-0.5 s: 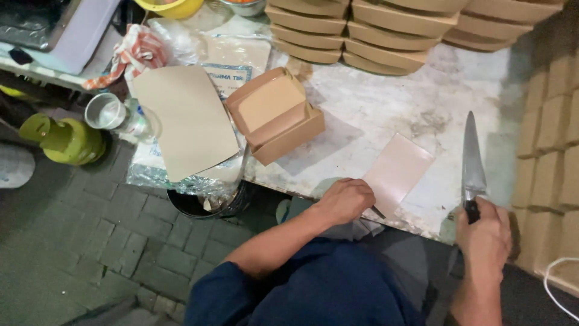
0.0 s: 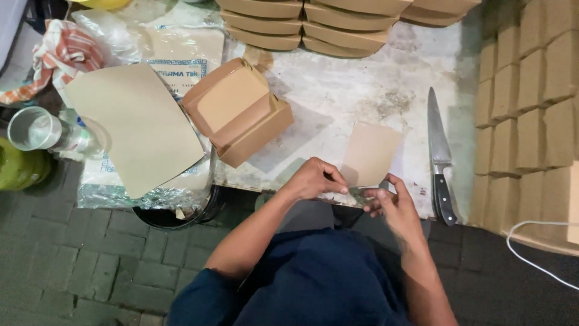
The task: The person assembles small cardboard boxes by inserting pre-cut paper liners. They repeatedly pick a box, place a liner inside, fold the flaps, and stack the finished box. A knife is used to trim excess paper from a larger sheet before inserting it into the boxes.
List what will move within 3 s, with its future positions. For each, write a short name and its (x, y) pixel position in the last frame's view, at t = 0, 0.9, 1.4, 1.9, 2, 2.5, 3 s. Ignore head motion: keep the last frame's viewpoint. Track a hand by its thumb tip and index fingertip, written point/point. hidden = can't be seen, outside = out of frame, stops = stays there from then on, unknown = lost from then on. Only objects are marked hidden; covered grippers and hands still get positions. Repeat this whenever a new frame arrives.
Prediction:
glossy brown paper liner: (369, 156) (361, 148) (390, 175) (425, 164) (431, 168) (408, 157) (371, 152)
brown paper liner: (371, 157) (388, 147) stops
open brown cardboard box: (238, 112) (238, 112) (238, 112) (247, 107) (289, 111) (361, 121) (365, 124)
left hand: (349, 192)/(347, 185) (329, 162)/(328, 159) (350, 202)/(355, 200) (276, 155)/(281, 150) (305, 169)/(313, 162) (355, 153)/(351, 154) (342, 156)/(333, 144)
right hand: (382, 190)/(383, 174) (397, 189)/(442, 165) (407, 183)/(419, 169) (443, 189)/(450, 176) (449, 195)/(456, 179) (436, 199)/(443, 174) (380, 186)/(393, 163)

